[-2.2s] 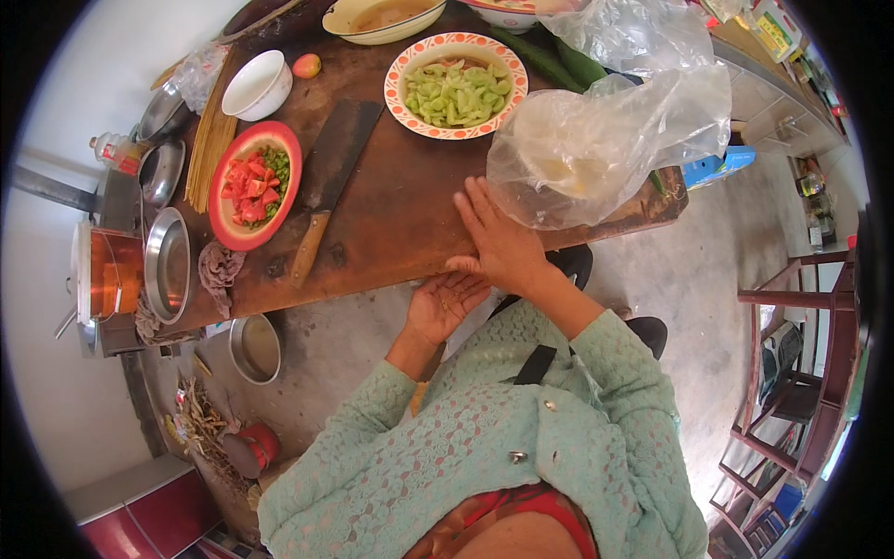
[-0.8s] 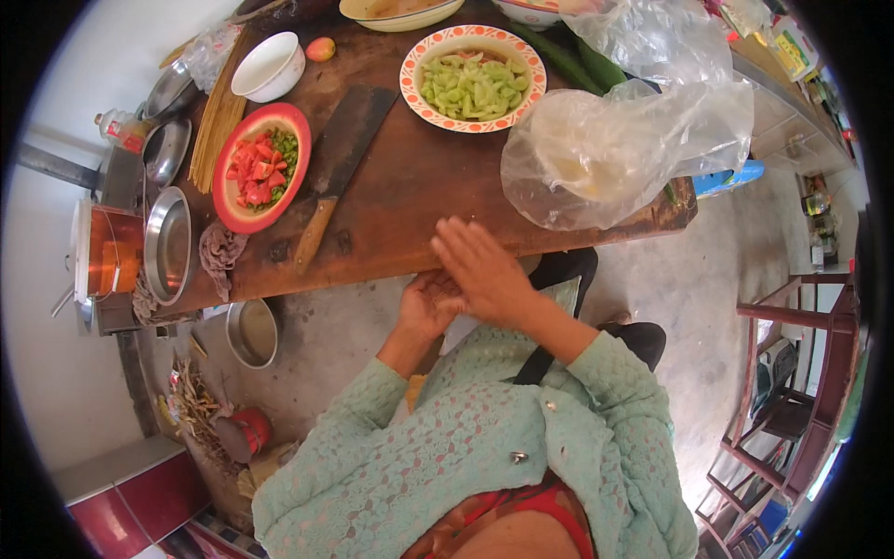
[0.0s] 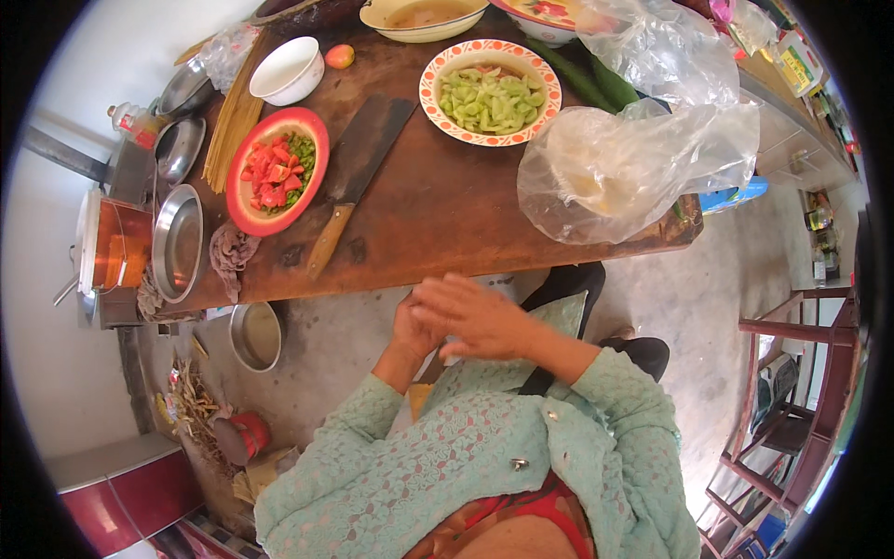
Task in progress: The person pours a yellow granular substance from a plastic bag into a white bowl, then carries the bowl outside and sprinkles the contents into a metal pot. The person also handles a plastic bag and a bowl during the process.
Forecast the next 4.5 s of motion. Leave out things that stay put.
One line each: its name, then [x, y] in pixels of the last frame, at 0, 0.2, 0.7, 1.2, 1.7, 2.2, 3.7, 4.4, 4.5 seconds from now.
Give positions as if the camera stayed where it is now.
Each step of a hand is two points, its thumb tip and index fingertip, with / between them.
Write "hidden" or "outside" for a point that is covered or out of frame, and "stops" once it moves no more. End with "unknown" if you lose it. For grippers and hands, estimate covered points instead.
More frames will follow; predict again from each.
left hand: [423, 288]/[446, 282] [433, 283]/[457, 280] [432, 282]/[458, 275] [438, 284]/[465, 279] [437, 283]/[463, 278] [426, 289]/[448, 281] [448, 283]/[473, 276] stops
right hand: [445, 354]/[425, 294] [449, 249]/[461, 189] [464, 253]/[483, 195] [452, 241]/[471, 188] [450, 251]/[467, 197] [443, 281]/[448, 228] [462, 256]/[475, 209] [449, 231]/[460, 191] [446, 241]/[456, 201]

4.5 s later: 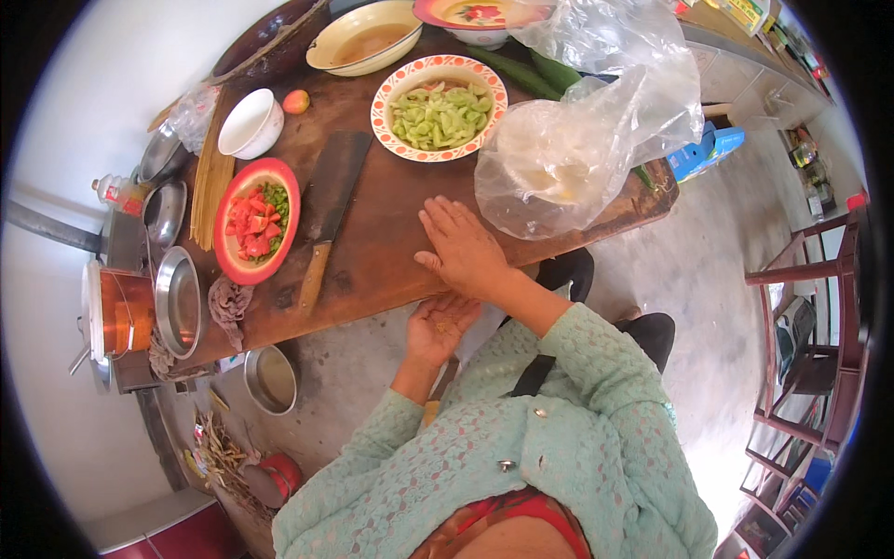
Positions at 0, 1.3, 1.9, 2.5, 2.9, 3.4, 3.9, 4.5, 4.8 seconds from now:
clear plastic bag: [590, 147] [598, 131] [610, 114] [624, 119] [625, 120] [624, 131] [618, 146] [635, 129] [636, 122]
left hand: [432, 298]/[453, 288] [462, 283]/[484, 282] [467, 138]/[492, 129] [539, 108]/[554, 104] [568, 128]/[553, 105] [576, 126]/[564, 108] [556, 117]/[553, 107] [559, 104]/[560, 103] [555, 98]/[555, 93]
right hand: [423, 261]/[425, 220] [612, 150]/[610, 156] [640, 132]/[632, 133] [656, 140]/[646, 136] [653, 141]/[644, 137] [653, 151]/[641, 149] [697, 174]/[685, 172] [709, 140]/[701, 142] [719, 123]/[711, 124]

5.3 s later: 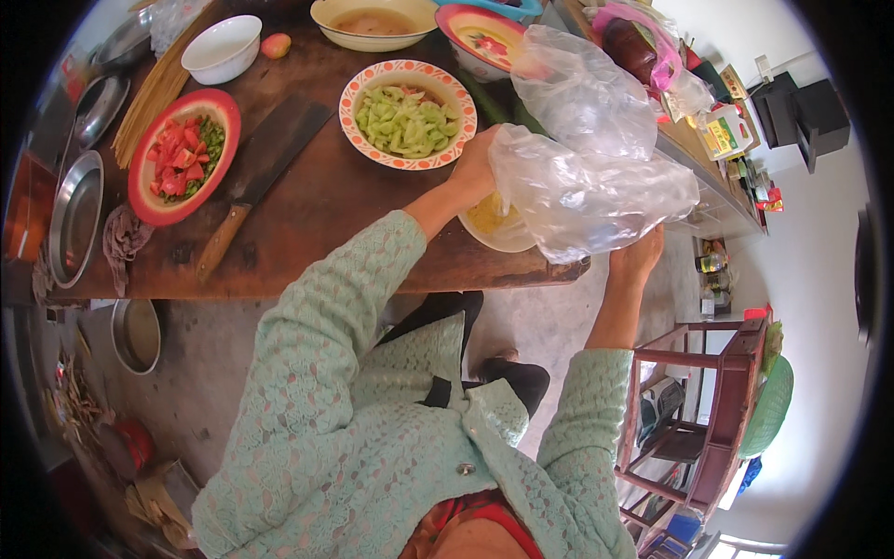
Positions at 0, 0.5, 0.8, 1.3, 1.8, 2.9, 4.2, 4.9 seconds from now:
clear plastic bag: [590, 194] [594, 207] [600, 204] [594, 200] [577, 172] [536, 189] [485, 136] [351, 117]
white bowl with yellow grains: [507, 201] [506, 202] [508, 201] [513, 202] [506, 198] [508, 211] [496, 202] [380, 183]
left hand: [526, 159]/[523, 148] [534, 163]/[536, 154] [541, 165]/[552, 155] [526, 167]/[527, 153] [509, 160]/[508, 145] [454, 210]/[437, 150] [456, 212]/[436, 171] [333, 211]/[322, 183]
right hand: [651, 209]/[647, 199] [645, 213]/[640, 198] [634, 202]/[632, 196] [657, 203]/[650, 187] [656, 166]/[653, 155] [576, 189]/[583, 184] [511, 274]/[547, 262] [502, 268]/[545, 255]

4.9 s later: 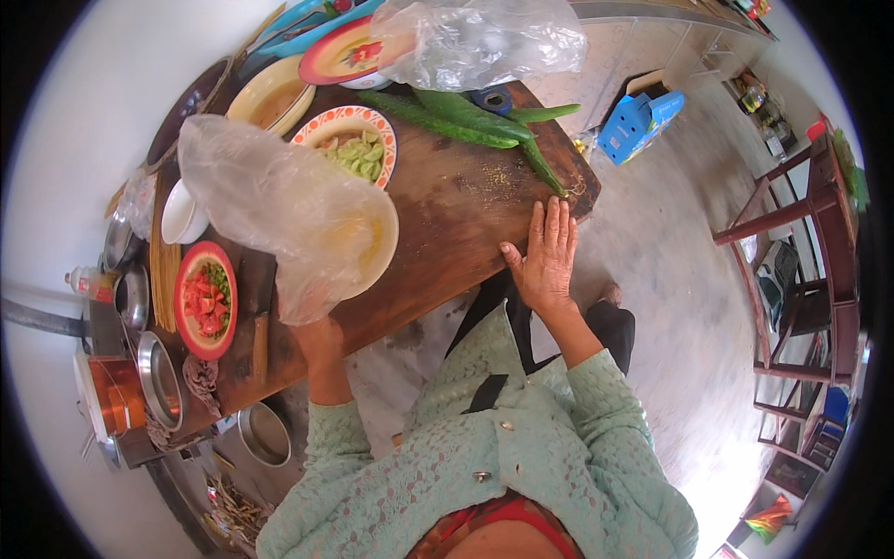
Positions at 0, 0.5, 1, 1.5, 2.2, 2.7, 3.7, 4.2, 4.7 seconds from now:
clear plastic bag: [284, 210] [252, 254] [237, 256] [234, 265] [242, 261] stops
white bowl with yellow grains: [339, 242] [302, 267] [291, 267] stops
left hand: [323, 284]/[304, 267] [300, 312]/[287, 301] [293, 306]/[278, 295] [303, 328]/[281, 311] [390, 349]/[389, 335] [463, 312]/[480, 309] [473, 270]/[503, 268] [511, 243]/[536, 235] [497, 253]/[526, 245]
right hand: [505, 242]/[542, 203] [496, 234]/[530, 187] [494, 231]/[518, 181] [478, 205]/[507, 156] [495, 244]/[511, 198] [529, 214]/[556, 182] [485, 268]/[487, 216] [524, 230]/[559, 190] [508, 249]/[525, 200]

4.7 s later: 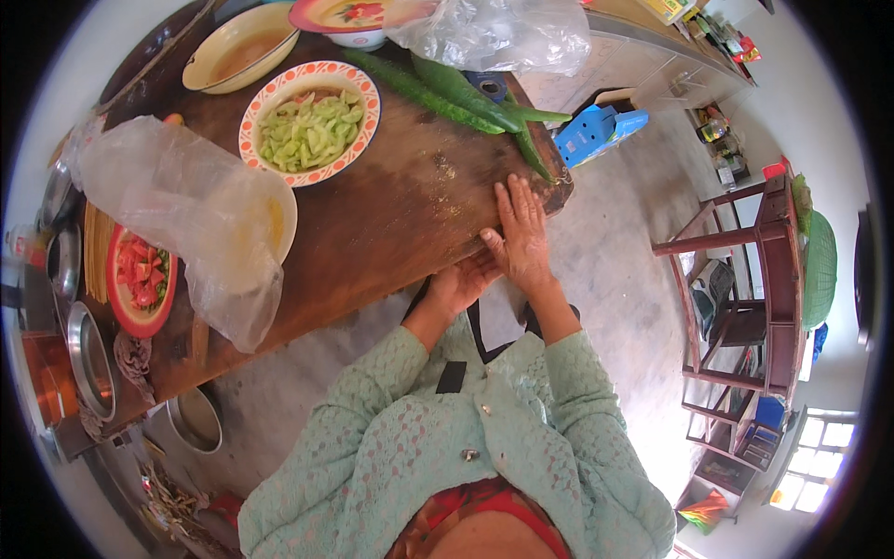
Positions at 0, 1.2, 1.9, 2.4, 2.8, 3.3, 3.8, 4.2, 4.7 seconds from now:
left hand: [459, 237]/[488, 232] [412, 257]/[444, 251] [409, 263]/[444, 262] [406, 265]/[441, 262] [409, 261]/[444, 259] [406, 264]/[438, 256] [402, 264]/[432, 254] [408, 265]/[439, 259] [392, 271]/[425, 263]
right hand: [479, 234]/[501, 187] [433, 263]/[450, 202] [452, 175]/[478, 135] [416, 188]/[428, 138] [413, 185]/[413, 135] [431, 281]/[419, 212] [424, 305]/[415, 234] [439, 262]/[441, 194] [412, 360]/[394, 300]

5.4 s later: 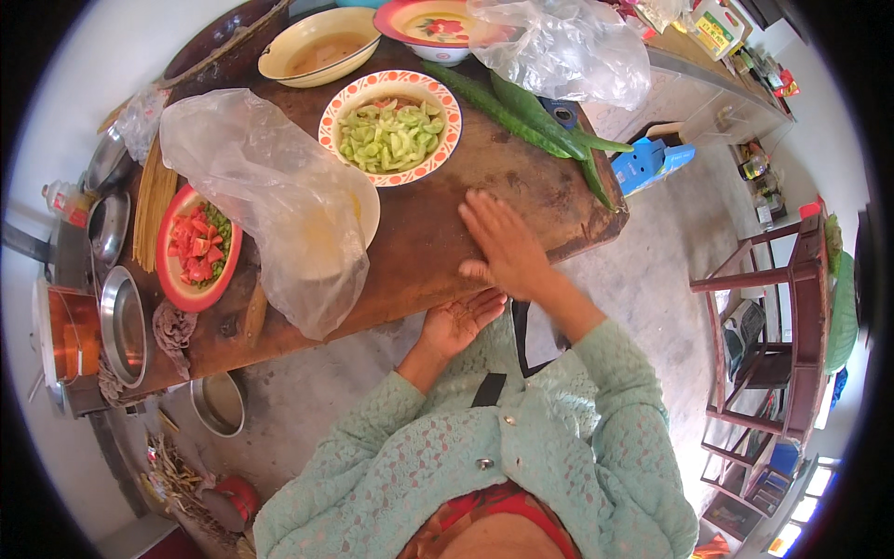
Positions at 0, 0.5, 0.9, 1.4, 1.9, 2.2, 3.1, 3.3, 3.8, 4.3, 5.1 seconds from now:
left hand: [452, 285]/[485, 283] [447, 286]/[483, 286] [446, 295]/[470, 283] [443, 290]/[474, 289] [435, 298]/[461, 290] [438, 296]/[466, 292] [410, 298]/[441, 291] [399, 302]/[424, 290] [406, 303]/[435, 294] [394, 301]/[421, 287] [405, 305]/[433, 295]
right hand: [461, 272]/[467, 207] [470, 238]/[475, 180] [439, 341]/[432, 275] [460, 227]/[470, 171] [464, 316]/[453, 255] [456, 280]/[462, 219] [389, 271]/[397, 210] [395, 312]/[387, 254] [461, 241]/[469, 195] [435, 319]/[426, 264] [434, 273]/[438, 212]

